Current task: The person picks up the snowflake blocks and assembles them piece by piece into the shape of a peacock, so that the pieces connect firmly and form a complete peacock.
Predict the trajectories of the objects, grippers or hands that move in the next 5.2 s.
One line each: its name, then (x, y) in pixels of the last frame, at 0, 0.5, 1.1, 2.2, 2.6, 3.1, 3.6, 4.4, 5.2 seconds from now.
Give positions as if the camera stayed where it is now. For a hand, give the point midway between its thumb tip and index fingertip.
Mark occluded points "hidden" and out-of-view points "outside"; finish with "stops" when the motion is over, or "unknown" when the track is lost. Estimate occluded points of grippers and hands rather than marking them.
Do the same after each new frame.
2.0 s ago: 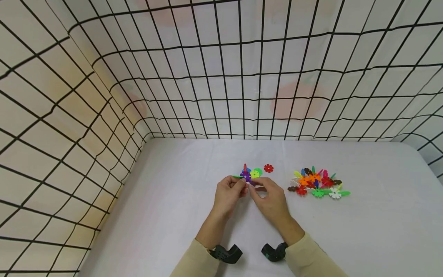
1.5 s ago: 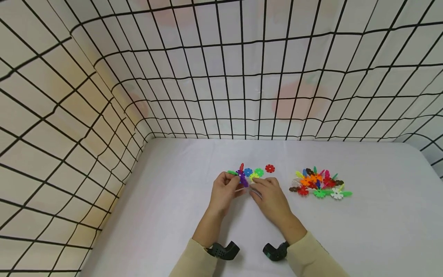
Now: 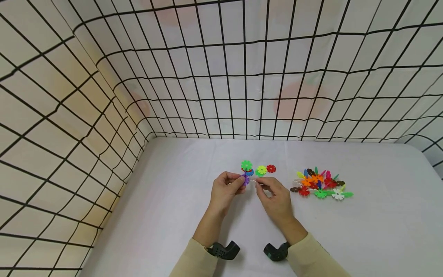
large multicolored snowflake block assembly: (319, 183) (319, 183) (319, 183) (319, 183) (318, 183) (303, 184) (283, 185) (276, 192) (256, 178)
purple, red and green snowflake block cluster: (246, 176) (247, 177) (248, 177) (284, 174) (335, 163) (329, 167) (306, 167) (300, 170) (273, 182)
white snowflake block: (253, 181) (253, 182) (252, 186) hidden hidden hidden (297, 170) (291, 173) (263, 180)
left hand: (246, 178) (247, 178) (249, 178) (255, 180) (259, 185) (264, 186) (262, 187) (264, 188) (251, 182)
right hand: (258, 184) (257, 185) (255, 187) (286, 175) (334, 166) (327, 170) (305, 169) (299, 171) (267, 179)

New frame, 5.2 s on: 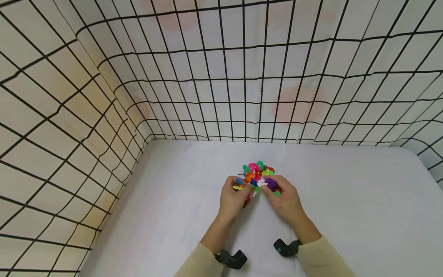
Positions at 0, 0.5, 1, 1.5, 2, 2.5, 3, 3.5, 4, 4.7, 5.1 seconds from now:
large multicolored snowflake block assembly: (255, 179) (254, 177) (254, 178) (262, 178) (300, 175) (310, 177) (309, 177) (309, 177) (309, 177) (313, 176) (313, 176)
purple, red and green snowflake block cluster: (271, 184) (270, 185) (270, 187) (279, 184) (314, 177) (325, 178) (332, 174) (327, 173) (322, 170) (323, 174) (323, 177)
left hand: (250, 184) (253, 179) (256, 182) (262, 183) (255, 184) (250, 187) stops
right hand: (266, 181) (263, 183) (263, 186) (273, 183) (308, 175) (319, 175) (328, 172) (325, 172) (321, 171) (322, 162) (260, 178)

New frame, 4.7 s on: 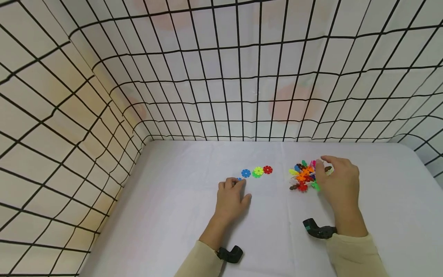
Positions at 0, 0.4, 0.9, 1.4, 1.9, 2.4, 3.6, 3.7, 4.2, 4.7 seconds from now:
blue snowflake block: (239, 181) (238, 183) (237, 185) (245, 187) (246, 189) (245, 188) (243, 183) (243, 183) (245, 184) (240, 179)
yellow snowflake block: (258, 171) (258, 170) (260, 180) (253, 183) (251, 186) (250, 185) (241, 177) (243, 177) (244, 177) (232, 178)
green snowflake block: (256, 175) (256, 175) (257, 184) hidden hidden hidden (250, 183) (251, 183) (251, 184) (237, 173)
red snowflake block: (267, 169) (266, 171) (264, 173) (265, 174) (265, 174) (265, 174) (265, 174) (265, 174) (265, 174) (264, 178)
left hand: (249, 186) (246, 185) (240, 183) (245, 184) (247, 186) (246, 184) (243, 181) (243, 182) (245, 183) (239, 177)
right hand: (319, 160) (258, 177) (259, 180) (256, 183) (256, 185) (254, 185) (257, 183) (257, 184) (257, 183) (264, 178)

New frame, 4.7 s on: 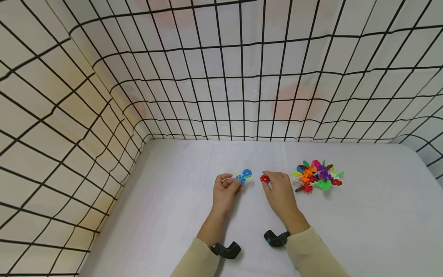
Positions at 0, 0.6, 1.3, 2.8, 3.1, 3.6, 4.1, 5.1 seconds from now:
blue snowflake block: (247, 173) (247, 173) (247, 173) (250, 180) (249, 180) (249, 179) (256, 176) (251, 179)
yellow snowflake block: (233, 178) (234, 180) (237, 182) (231, 180) (233, 182) (236, 185) (246, 190) (248, 194)
green snowflake block: (238, 173) (239, 170) (241, 171) (233, 169) (236, 171) (240, 175) (239, 180) (242, 194)
red snowflake block: (265, 178) (254, 180) (252, 182) (242, 178) (243, 177) (246, 176) (249, 175) (244, 179)
right hand: (265, 178) (257, 178) (253, 182) (251, 178) (251, 178) (251, 179) (257, 176) (290, 169)

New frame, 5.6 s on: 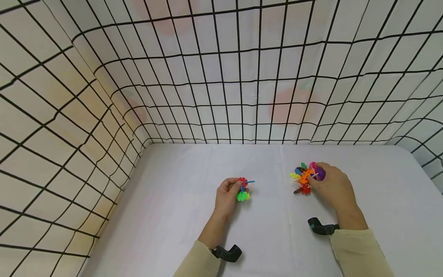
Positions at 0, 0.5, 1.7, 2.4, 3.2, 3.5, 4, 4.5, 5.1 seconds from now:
large multicolored snowflake block assembly: (309, 177) (305, 175) (274, 180) (272, 181) (271, 182) (270, 182) (262, 184) (255, 187) (258, 185)
purple, red and green snowflake block cluster: (320, 174) (319, 176) (288, 179) (286, 179) (284, 180) (282, 181) (277, 189) (269, 204) (264, 207)
blue snowflake block: (250, 182) (250, 182) (259, 180) (258, 181) (259, 182) (258, 182) (252, 182) hidden hidden
green snowflake block: (242, 196) (241, 197) (252, 198) (250, 197) (251, 199) (252, 199) (245, 196) hidden hidden
right hand: (315, 172) (314, 173) (285, 177) (282, 179) (280, 179) (279, 179) (274, 181) (277, 178) (275, 182)

